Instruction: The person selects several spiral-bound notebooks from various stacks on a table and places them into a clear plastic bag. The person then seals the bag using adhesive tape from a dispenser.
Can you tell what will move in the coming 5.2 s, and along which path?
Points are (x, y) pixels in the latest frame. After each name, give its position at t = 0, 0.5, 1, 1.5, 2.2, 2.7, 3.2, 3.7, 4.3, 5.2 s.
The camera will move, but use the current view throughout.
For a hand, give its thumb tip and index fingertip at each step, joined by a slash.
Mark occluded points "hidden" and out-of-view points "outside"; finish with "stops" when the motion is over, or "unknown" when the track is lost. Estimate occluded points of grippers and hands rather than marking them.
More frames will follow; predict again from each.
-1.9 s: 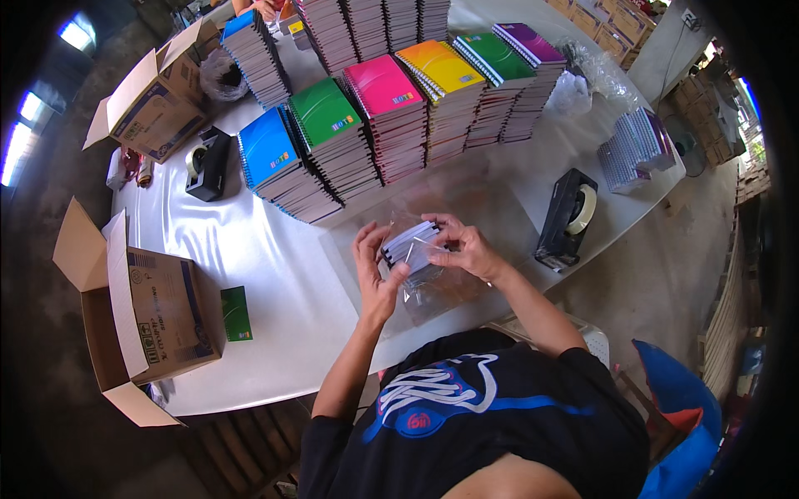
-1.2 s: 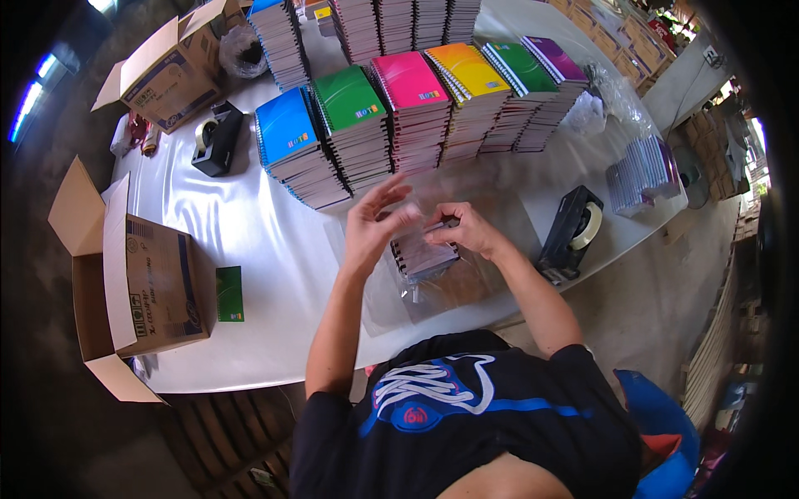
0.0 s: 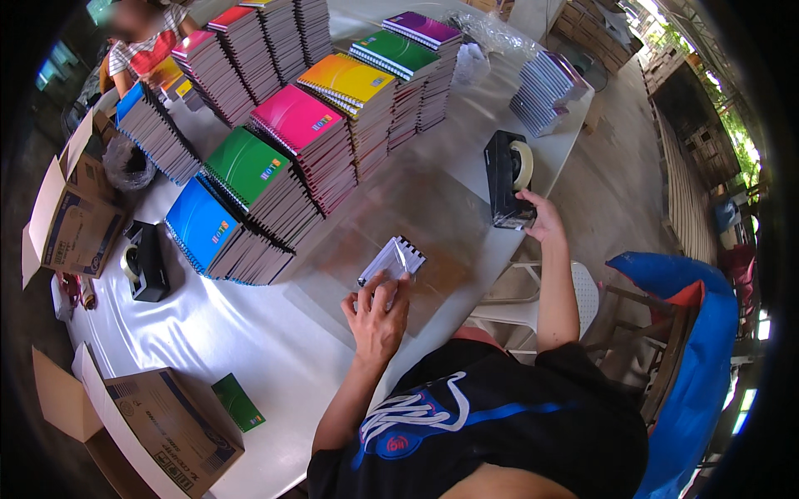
plastic-wrapped bundle of spiral notebooks: (392, 266) (395, 270) (391, 266) (397, 268) (408, 267) (383, 285) (383, 283) (384, 280) (389, 271) (390, 272)
left hand: (399, 296)/(407, 278) (401, 296)/(407, 274) (401, 294)/(393, 278) (405, 299)/(401, 267) (396, 316)/(356, 272) (414, 321)/(396, 311) (392, 344)/(362, 309) (367, 327)/(384, 288) (379, 329)/(399, 278) (379, 337)/(406, 281)
right hand: (526, 189)/(517, 193) (536, 231)/(534, 230) (402, 266)/(405, 287) (415, 282)/(420, 295) (425, 286)/(402, 245) (424, 287)/(387, 250) (422, 316)/(401, 283) (433, 286)/(408, 270) (507, 180)/(512, 168) (487, 212)/(479, 206)

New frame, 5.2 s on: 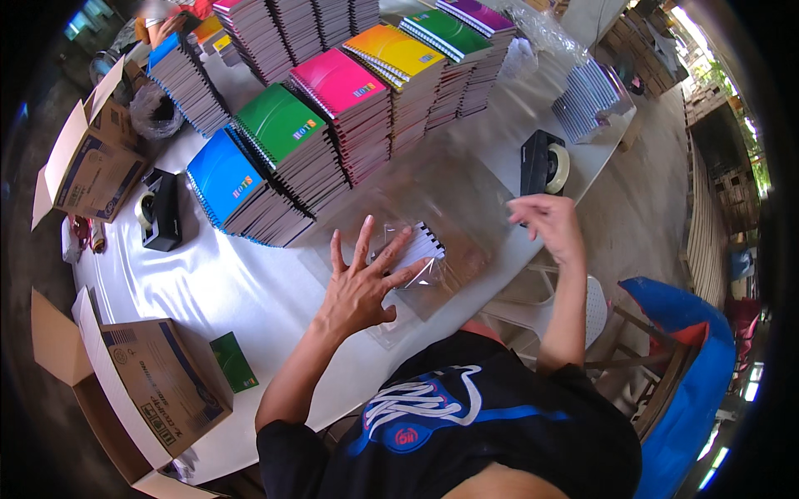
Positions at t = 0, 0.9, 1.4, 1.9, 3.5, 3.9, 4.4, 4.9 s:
left hand: (390, 316)/(427, 264) (424, 295)/(412, 264) (428, 268)/(411, 258) (421, 267)/(350, 220) (415, 254)/(396, 243) (404, 251)/(398, 243) (400, 264)/(389, 230) (401, 286)/(416, 266)
right hand: (519, 208)/(512, 200) (428, 277)/(419, 272) (422, 250)/(412, 192) (416, 252)/(401, 199) (420, 245)/(405, 197) (411, 245)/(412, 237) (416, 251)/(412, 244) (497, 243)/(490, 235)

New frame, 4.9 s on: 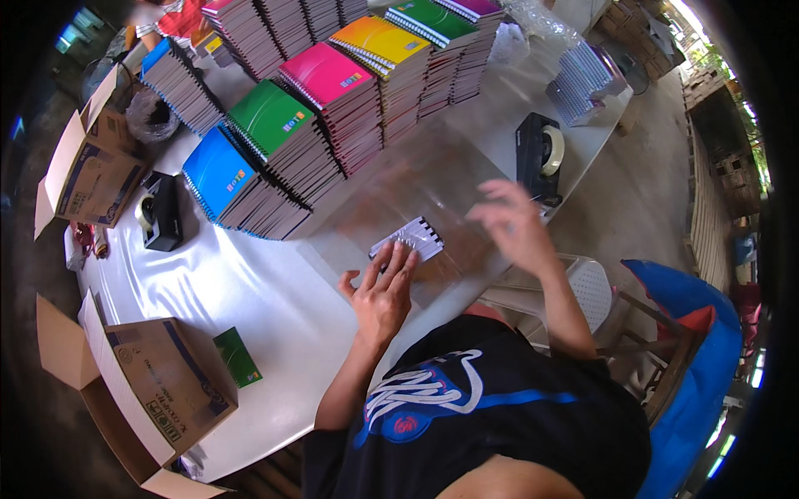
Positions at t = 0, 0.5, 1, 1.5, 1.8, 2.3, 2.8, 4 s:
plastic-wrapped bundle of spiral notebooks: (409, 246) (409, 246) (410, 249) (413, 244) (415, 245) (419, 247) (413, 243) (587, 72)
left hand: (398, 272)/(412, 252) (407, 271)/(408, 250) (404, 271)/(395, 238) (406, 274)/(406, 263) (404, 276)/(407, 265) (406, 278)/(412, 242) (418, 267)/(405, 225) (556, 47)/(559, 53)
right hand: (493, 226)/(485, 218) (565, 187)/(553, 185) (565, 226)/(563, 221) (413, 243)/(408, 266) (413, 254)/(410, 276) (413, 269)/(420, 288) (453, 255)/(451, 257) (633, 86)/(609, 67)

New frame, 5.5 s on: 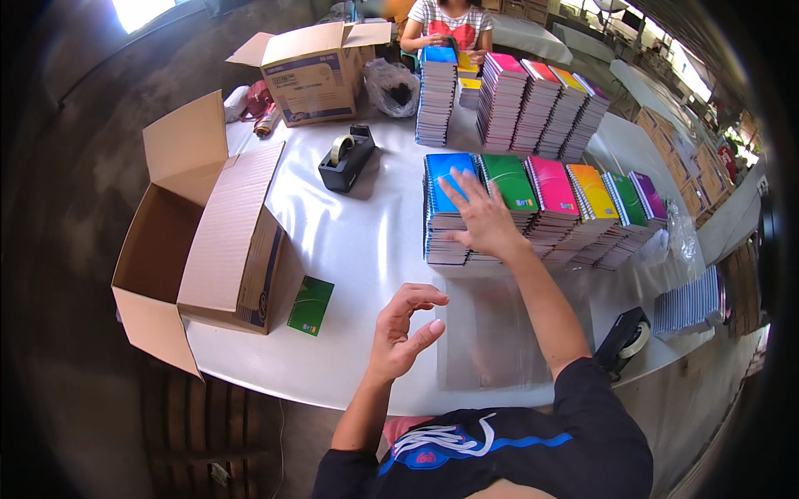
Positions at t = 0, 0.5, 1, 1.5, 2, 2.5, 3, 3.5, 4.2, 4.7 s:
pair of blue spiral notebooks: (448, 182) (445, 182) (411, 240) (365, 317) (442, 330) (439, 318) (434, 321) (471, 303) hidden hidden
pair of green notebooks with black spirals: (509, 182) (509, 182) (509, 182) (509, 182) (509, 182) (509, 182) (509, 182) (505, 181) (486, 306) (500, 284)
clear plastic bag: (489, 334) (489, 334) (489, 334) (415, 328) (490, 344) (543, 344) stops
left hand: (441, 324)/(442, 298) (425, 268)/(429, 252) (391, 236)/(418, 223) (357, 329)/(357, 292) (428, 335)/(445, 317) (427, 325)/(442, 303) (421, 327)/(427, 305) (455, 286)/(469, 287) (476, 316)/(486, 292) (490, 290)/(500, 269)
right hand: (452, 226)/(445, 177) (454, 211)/(443, 190) (429, 280)/(413, 235) (425, 353)/(421, 322) (522, 346)/(522, 326) (545, 336)/(553, 315) (492, 332)/(490, 317) (518, 208)/(510, 183) (576, 238)/(576, 168) (608, 216)/(600, 201)

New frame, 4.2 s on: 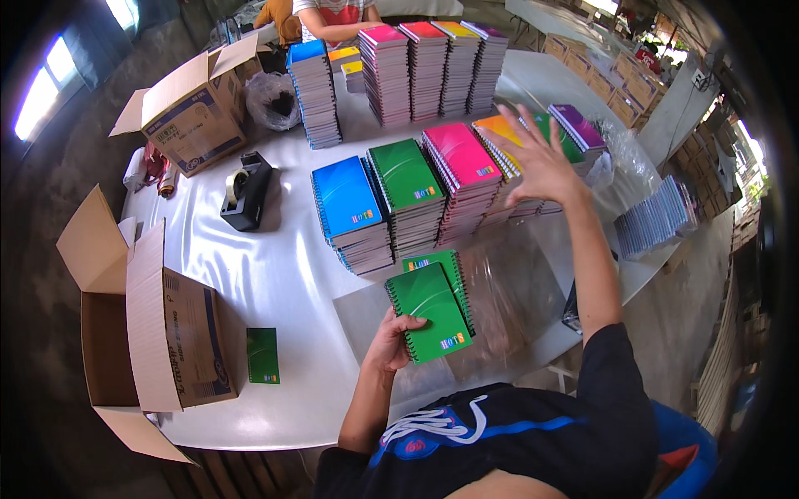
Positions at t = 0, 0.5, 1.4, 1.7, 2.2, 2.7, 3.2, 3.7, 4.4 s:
pair of green notebooks with black spirals: (429, 307) (436, 280) (426, 280) (432, 280) (408, 254) (462, 261) (478, 253) (485, 244) (480, 239)
pair of yellow spiral notebooks: (497, 140) (514, 144) (483, 234) (491, 311) (435, 295) (472, 302) (486, 291) (495, 285) (491, 272)
pair of green notebooks with white spirals: (558, 137) (558, 137) (558, 137) (558, 137) (558, 137) (558, 137) (553, 142) (579, 138) (501, 280)
left hand: (421, 322)/(426, 290) (427, 292)/(433, 262) (417, 282)/(421, 263) (406, 285)/(432, 276) (396, 300)/(426, 282) (455, 306)/(470, 297) (472, 294)/(483, 284) (479, 283)/(489, 278) (472, 283)/(481, 269)
right hand: (509, 201)/(487, 125) (541, 163)/(527, 150) (536, 227)/(529, 206) (524, 276)/(512, 271) (457, 340)/(447, 296) (576, 182)/(565, 142) (579, 171)/(567, 149) (602, 168)/(607, 158) (520, 314)/(512, 302)

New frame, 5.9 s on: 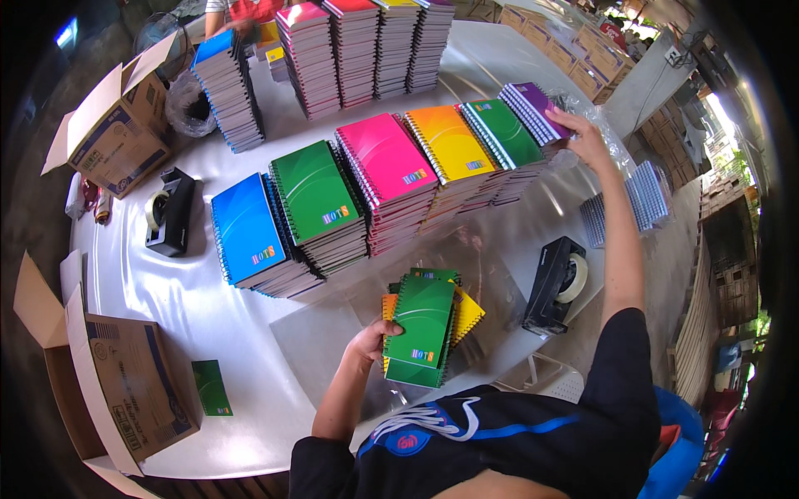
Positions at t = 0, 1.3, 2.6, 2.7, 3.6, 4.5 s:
pair of yellow spiral notebooks: (464, 313) (461, 347) hidden hidden hidden hidden
pair of green notebooks with white spirals: (421, 329) (410, 399) hidden hidden hidden hidden
pair of purple spiral notebooks: (537, 112) (411, 361) hidden hidden hidden hidden
stack of assorted spiral notebooks: hidden hidden (430, 318) (419, 317) (431, 319) (326, 335)
clear plastic bag: (481, 281) (481, 281) (481, 281) (481, 281) (481, 281) (392, 334)
left hand: (395, 332)/(418, 317) (393, 351)/(416, 330) (420, 363)/(369, 291) (433, 352)/(377, 286) (444, 355)/(406, 294) (334, 360)/(309, 319)
right hand: (557, 145)/(547, 111) (462, 334)/(423, 341) (446, 345)/(445, 278) (446, 348)/(441, 276) (432, 348)/(441, 293) (392, 365)/(387, 334)

